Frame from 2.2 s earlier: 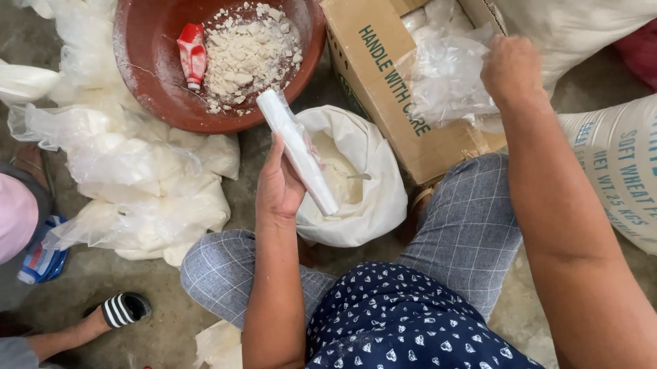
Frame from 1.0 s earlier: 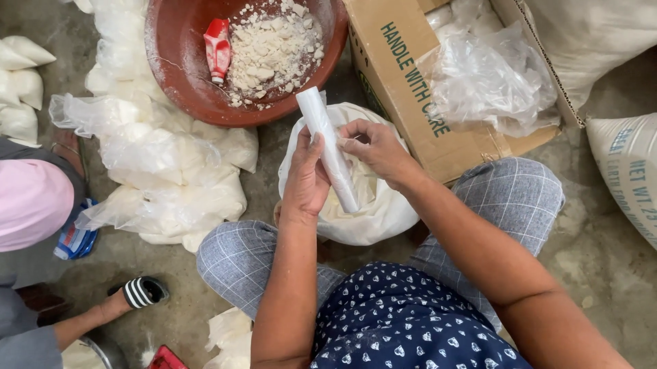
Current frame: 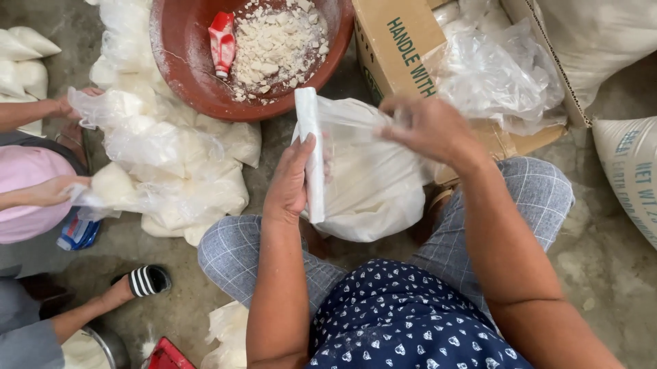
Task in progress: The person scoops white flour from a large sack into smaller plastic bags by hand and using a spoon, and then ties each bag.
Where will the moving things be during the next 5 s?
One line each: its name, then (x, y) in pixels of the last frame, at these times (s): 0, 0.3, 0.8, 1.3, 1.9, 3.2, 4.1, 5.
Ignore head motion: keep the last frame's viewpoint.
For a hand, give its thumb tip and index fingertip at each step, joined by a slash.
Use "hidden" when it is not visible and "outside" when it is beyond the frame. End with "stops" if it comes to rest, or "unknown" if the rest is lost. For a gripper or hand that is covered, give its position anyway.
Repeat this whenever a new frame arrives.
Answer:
roll of plastic bags: (311, 155) (301, 151) (296, 145) (245, 135) (300, 133) (314, 135) (331, 136) (297, 140)
clear plastic bag: (364, 154) (356, 148) (344, 141) (435, 85) (484, 61) (488, 74) (509, 64) (509, 64)
left hand: (315, 135)/(322, 137) (307, 137)/(305, 135) (289, 123)/(304, 133) (227, 126)/(242, 115) (281, 120)/(305, 115) (298, 119)/(320, 116) (327, 121)/(330, 117) (303, 136)/(308, 126)
right hand: (382, 139)/(384, 116) (392, 117)/(391, 125) (378, 105)/(372, 111) (464, 52)/(460, 75) (503, 44)/(528, 57) (510, 64)/(509, 67) (351, 131)/(350, 127) (461, 74)/(463, 68)

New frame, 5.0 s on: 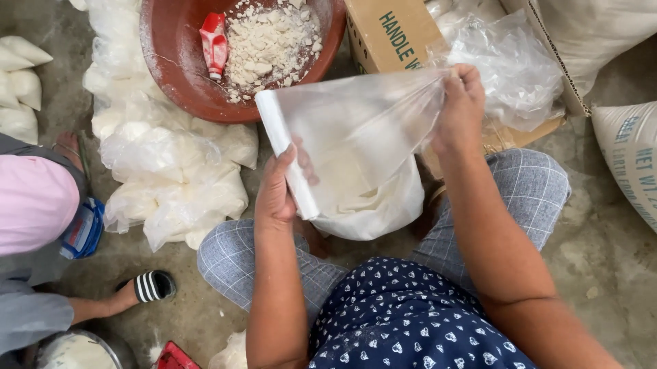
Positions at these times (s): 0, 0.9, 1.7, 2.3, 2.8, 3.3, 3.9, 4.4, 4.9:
roll of plastic bags: (286, 155) (299, 147) (277, 147) (309, 142) (309, 143) (329, 143) (344, 152) (330, 148) (322, 145)
clear plastic bag: (361, 128) (344, 142) (478, 73) (480, 76) (502, 87) (509, 86) stops
clear plastic bag: hidden hidden hidden hidden hidden hidden (352, 113) (359, 123) (341, 127)
left hand: (292, 151)/(298, 139) (304, 133)/(296, 132) (257, 136)/(287, 128) (291, 133)/(317, 122) (294, 135)/(316, 124) (313, 132)/(333, 133) (337, 142)/(343, 140) (340, 154)/(339, 141) (320, 142)/(334, 125)
right hand: (449, 81)/(451, 75) (369, 111)/(368, 134) (510, 65)/(531, 48) (527, 56)/(554, 49) (597, 60)/(635, 61) outside (356, 114)/(356, 115) (389, 85)/(390, 87) (355, 130)/(351, 127)

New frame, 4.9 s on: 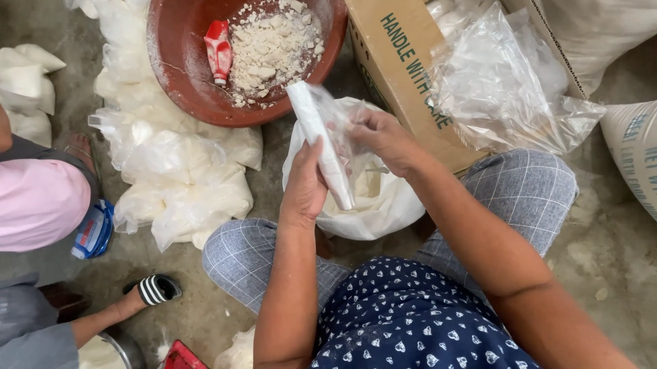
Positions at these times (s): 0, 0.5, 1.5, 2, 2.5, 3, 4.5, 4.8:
roll of plastic bags: (320, 146) (294, 164) (267, 154) (335, 112) (462, 6) outside (430, 10) (430, 10)
clear plastic bag: (339, 128) (358, 120) (391, 114) (560, 54) outside (539, 112) (322, 144) (349, 129)
left hand: (318, 143)/(332, 126) (300, 153)/(301, 146) (267, 149)/(276, 148) (338, 102)/(343, 101) (458, 18)/outside outside (327, 157)/(295, 138) (359, 152)/(339, 130)
right hand: (353, 131)/(349, 127) (440, 69)/(438, 58) (405, 103)/(411, 109) (649, 10)/(618, 41) outside (572, 56)/(565, 64) (390, 88)/(371, 88) (391, 95)/(374, 95)

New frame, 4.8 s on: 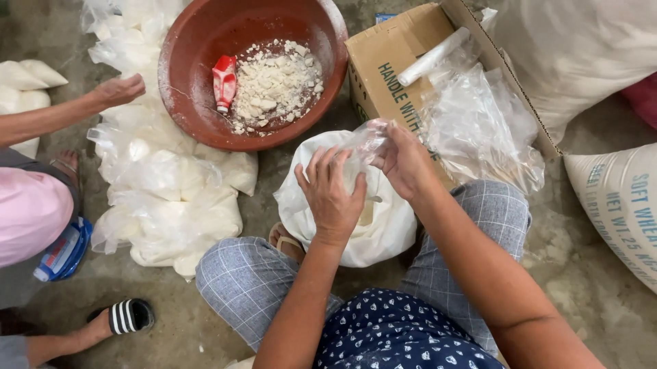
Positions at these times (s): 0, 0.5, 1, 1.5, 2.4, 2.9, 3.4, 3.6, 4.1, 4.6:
clear plastic bag: (354, 152) (360, 156) (356, 185) (356, 172) (352, 169) (357, 169) (347, 189) (346, 190) (338, 174) (359, 150)
left hand: (363, 173)/(348, 151) (352, 169)/(350, 163) (337, 170)/(345, 179) (336, 166)/(337, 167) (330, 147)/(331, 158) (330, 148)/(332, 144) (327, 143)/(341, 154) (315, 152)/(324, 178) (294, 163)/(310, 160) (351, 158)/(355, 149)
right hand: (393, 124)/(377, 124) (385, 126)/(368, 121) (365, 137)/(356, 143) (382, 123)/(379, 142) (383, 129)/(375, 147) (396, 124)/(382, 131) (307, 183)/(326, 181) (318, 160)/(330, 164) (357, 112)/(371, 140) (364, 113)/(369, 144)

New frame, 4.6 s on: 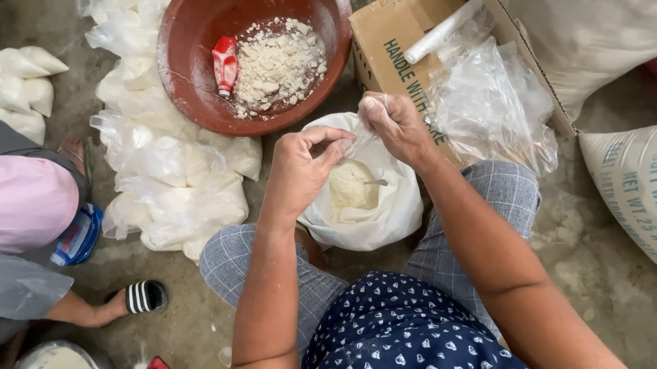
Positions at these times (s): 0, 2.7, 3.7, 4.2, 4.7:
clear plastic bag: (357, 138) (375, 135) (367, 106) (368, 94) (366, 94)
left hand: (349, 146)/(353, 137) (375, 112)/(385, 111) (358, 127)/(357, 120) (352, 111)/(355, 104) (356, 112)/(359, 104)
right hand: (363, 98)/(368, 131) (354, 117)/(370, 109) (390, 50)/(383, 74) (358, 112)/(361, 108) (364, 107)/(362, 112)

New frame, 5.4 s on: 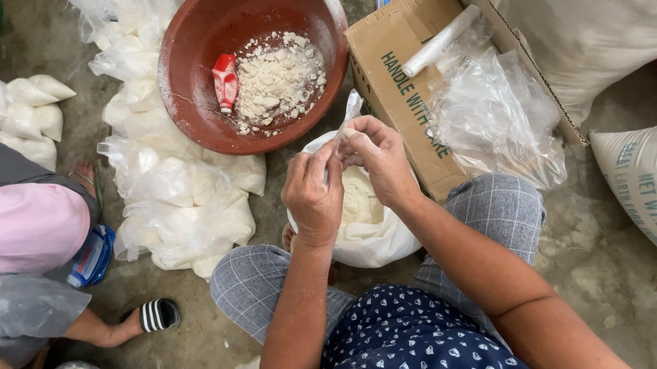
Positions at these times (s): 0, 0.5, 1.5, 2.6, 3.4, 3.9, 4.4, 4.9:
clear plastic bag: (343, 131) (340, 148) (345, 156) (310, 197) (332, 174) (369, 148) (367, 157) (364, 156)
left hand: (332, 149)/(335, 142) (337, 158)/(336, 147) (357, 177)/(339, 156) (301, 142)/(312, 174) (307, 151)/(325, 169) (347, 149)/(348, 122) (347, 155)/(352, 164) (348, 155)/(346, 154)
right hand: (347, 133)/(345, 137) (345, 135)/(343, 139) (351, 130)/(350, 135) (297, 223)/(307, 216) (335, 153)/(336, 157) (393, 97)/(393, 119) (387, 95)/(387, 121) (393, 106)/(402, 94)

